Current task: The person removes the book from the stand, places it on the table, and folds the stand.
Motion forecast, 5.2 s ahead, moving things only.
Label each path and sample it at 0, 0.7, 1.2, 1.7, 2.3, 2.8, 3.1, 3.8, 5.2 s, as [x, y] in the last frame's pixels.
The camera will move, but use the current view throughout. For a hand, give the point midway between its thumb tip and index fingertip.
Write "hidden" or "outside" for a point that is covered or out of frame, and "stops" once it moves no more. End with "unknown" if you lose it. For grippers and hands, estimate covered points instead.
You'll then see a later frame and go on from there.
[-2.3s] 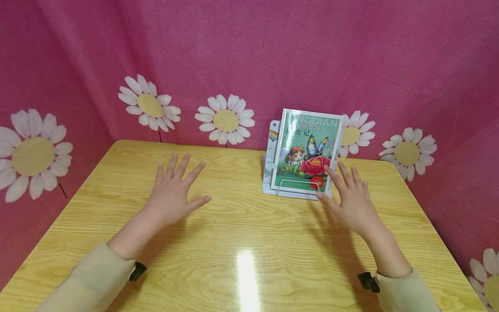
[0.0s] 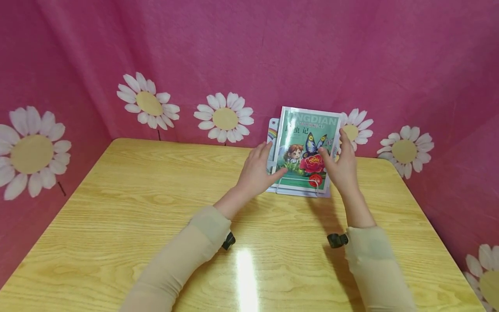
green illustrated book: [306, 149] [306, 149] [307, 149] [307, 149] [306, 148] [308, 143] [310, 140] [317, 127] [312, 110]
left hand: [281, 155] [286, 150] [285, 147] [283, 148] [282, 149] [282, 146] [283, 142] [286, 133] [273, 113]
right hand: [330, 139] [333, 142] [332, 141] [330, 149] [332, 149] [334, 145] [336, 141] [341, 131] [337, 119]

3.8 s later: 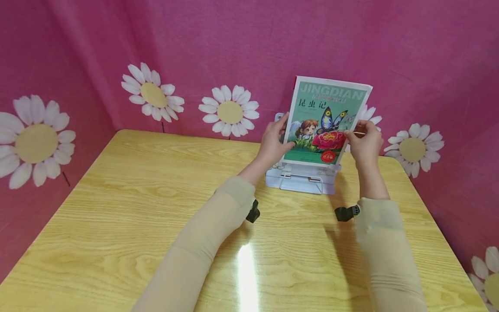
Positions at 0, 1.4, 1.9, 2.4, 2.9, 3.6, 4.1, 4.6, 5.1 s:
green illustrated book: [324, 123] [320, 105] [311, 103] [292, 108] [267, 123] [245, 141] [228, 153] [216, 163] [206, 168]
left hand: [292, 128] [280, 107] [267, 106] [250, 111] [231, 124] [215, 142] [202, 154] [192, 163] [184, 167]
right hand: [349, 127] [345, 115] [341, 114] [327, 118] [305, 128] [285, 145] [266, 154] [252, 159] [241, 164]

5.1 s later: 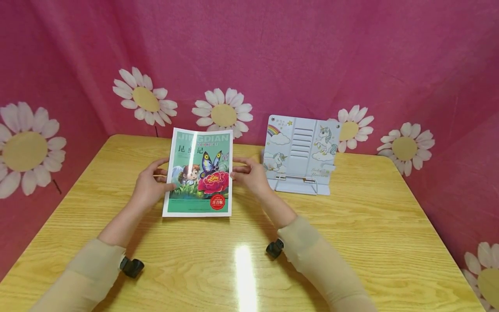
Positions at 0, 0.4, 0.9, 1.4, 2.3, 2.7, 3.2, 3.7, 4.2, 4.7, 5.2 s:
green illustrated book: [200, 172] [196, 176] [192, 180] [187, 180] stops
left hand: [178, 171] [176, 174] [174, 176] [170, 176] [168, 175] [177, 167] [194, 163] [215, 161] [238, 161] [254, 159] [267, 159]
right hand: [235, 166] [230, 170] [226, 175] [223, 178] [221, 175] [231, 167] [250, 157] [280, 147] [312, 141] [330, 144] [334, 148]

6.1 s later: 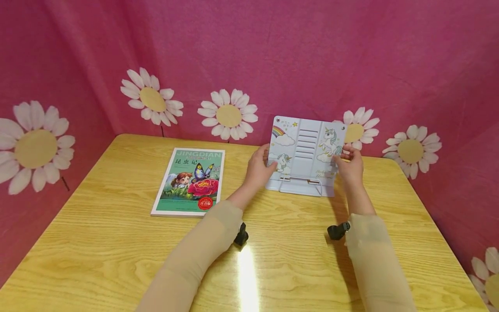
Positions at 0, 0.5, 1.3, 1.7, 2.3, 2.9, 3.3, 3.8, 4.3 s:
unicorn-print book stand: [305, 154] [305, 154] [305, 156] [303, 156] [301, 159] [297, 162] [294, 163] [291, 165] [288, 168]
left hand: [275, 153] [274, 150] [274, 152] [273, 154] [270, 154] [266, 158] [263, 162] [260, 167] [259, 174]
right hand: [339, 152] [338, 153] [337, 154] [336, 154] [333, 153] [329, 153] [325, 154] [322, 154] [317, 153]

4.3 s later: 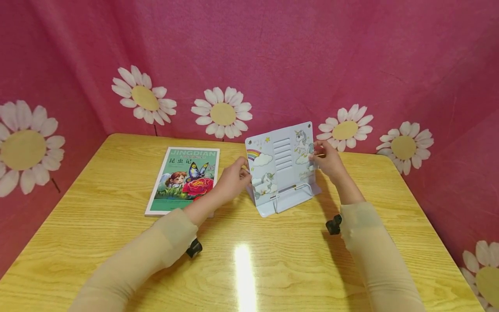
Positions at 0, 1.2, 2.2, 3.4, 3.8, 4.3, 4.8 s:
unicorn-print book stand: [283, 166] [276, 173] [272, 176] stops
left hand: [254, 172] [254, 184] [256, 192] [247, 166] stops
right hand: [312, 151] [302, 151] [292, 149] [280, 165] [275, 173] stops

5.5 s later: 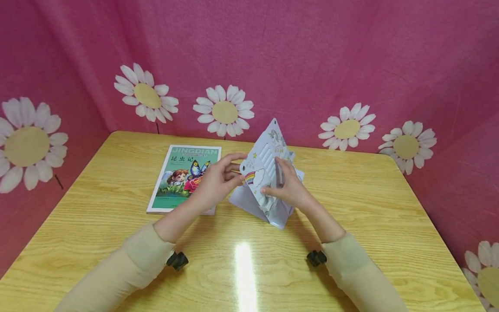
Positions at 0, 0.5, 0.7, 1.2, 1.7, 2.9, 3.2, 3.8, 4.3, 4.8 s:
left hand: [250, 166] [250, 168] [250, 169] [251, 172] [250, 175] [250, 176] [256, 173] [262, 169] [269, 168] [260, 167]
right hand: [271, 172] [269, 172] [269, 172] [268, 171] [266, 172] [265, 178] [266, 183] [269, 184] [274, 181] [282, 181]

